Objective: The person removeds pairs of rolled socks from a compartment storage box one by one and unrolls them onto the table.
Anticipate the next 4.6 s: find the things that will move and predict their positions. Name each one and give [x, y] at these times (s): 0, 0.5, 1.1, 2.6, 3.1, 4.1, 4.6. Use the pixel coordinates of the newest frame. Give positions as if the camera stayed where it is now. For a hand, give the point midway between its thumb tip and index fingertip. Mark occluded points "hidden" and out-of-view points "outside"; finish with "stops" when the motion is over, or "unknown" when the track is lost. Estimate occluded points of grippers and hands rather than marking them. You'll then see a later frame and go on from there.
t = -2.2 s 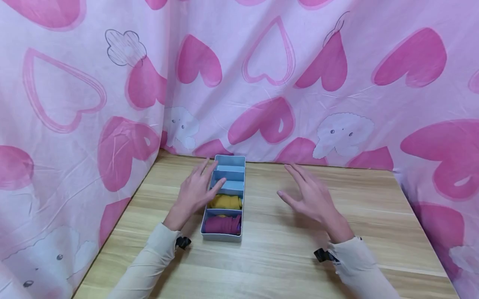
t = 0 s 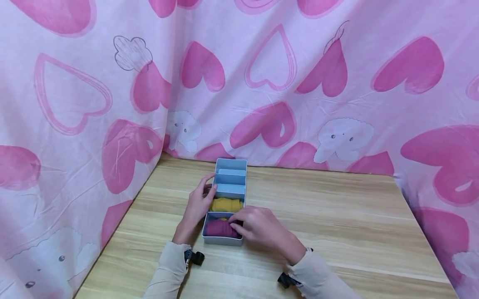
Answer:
purple and maroon socks with yellow toes: [222, 228] [222, 228] [221, 228] [225, 222] [237, 213] [269, 220] [274, 224]
right hand: [229, 228] [228, 232] [226, 233] [230, 225] [245, 215] [276, 222] [280, 224]

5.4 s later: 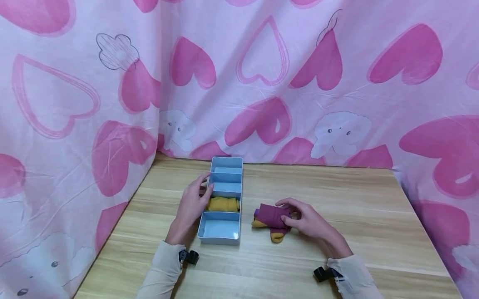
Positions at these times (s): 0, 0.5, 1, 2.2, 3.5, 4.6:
left hand: [212, 180] [234, 195] [269, 236] [278, 246] [274, 246] [279, 246]
right hand: [280, 213] [280, 213] [276, 216] [273, 213] [271, 208] [269, 202]

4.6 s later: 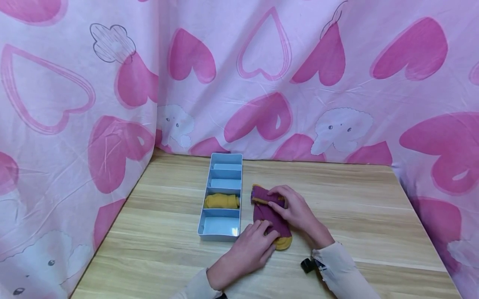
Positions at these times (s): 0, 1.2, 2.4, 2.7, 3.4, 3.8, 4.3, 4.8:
left hand: [279, 243] [278, 247] [279, 249] [279, 250] [280, 251] stops
right hand: [269, 200] [269, 195] [272, 190] [272, 192] [271, 187] [273, 184] [273, 181] [275, 180]

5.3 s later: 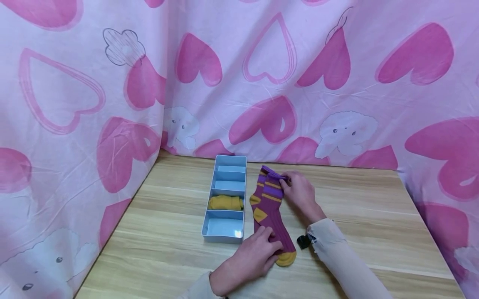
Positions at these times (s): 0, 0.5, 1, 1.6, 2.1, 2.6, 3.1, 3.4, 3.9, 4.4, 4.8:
purple and maroon socks with yellow toes: [269, 212] [270, 212] [270, 212] [271, 210] [276, 208] [276, 207] [275, 207] [276, 208] [282, 196] stops
left hand: [283, 257] [283, 258] [283, 258] [275, 245] [270, 237] [267, 245] [267, 246] [270, 246] [274, 230] [243, 199] [225, 186]
right hand: [281, 179] [283, 181] [282, 182] [281, 190] [294, 188] [298, 187] [286, 193] [286, 193] [281, 189] [265, 194] [252, 198]

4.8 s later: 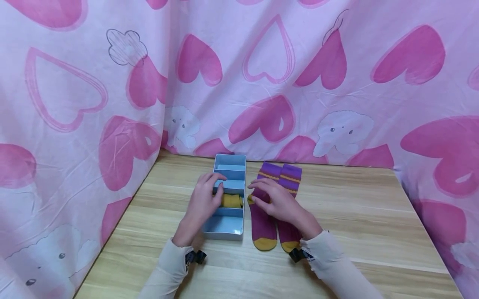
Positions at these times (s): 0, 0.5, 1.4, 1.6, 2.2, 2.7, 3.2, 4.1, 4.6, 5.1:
right hand: [251, 195] [238, 200] [227, 202] [226, 201] [227, 202] [227, 203] [226, 204] [227, 205] [228, 201] [230, 199]

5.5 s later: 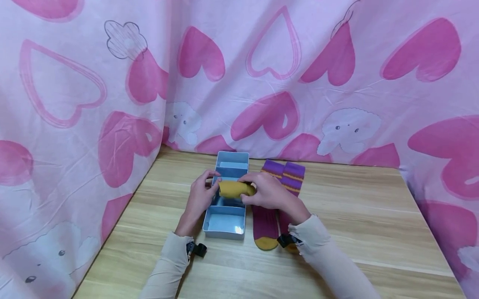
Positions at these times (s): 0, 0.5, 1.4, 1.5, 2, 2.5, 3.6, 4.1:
rolled mustard yellow socks: [236, 189] [247, 187] [278, 190] [280, 190] [293, 193] [306, 197] [314, 201] [317, 202]
left hand: [220, 178] [220, 177] [221, 177] [221, 177] [220, 177] [220, 177] [222, 178] [281, 206]
right hand: [239, 192] [250, 190] [281, 190] [284, 190] [297, 195] [309, 197] [319, 201] [322, 197]

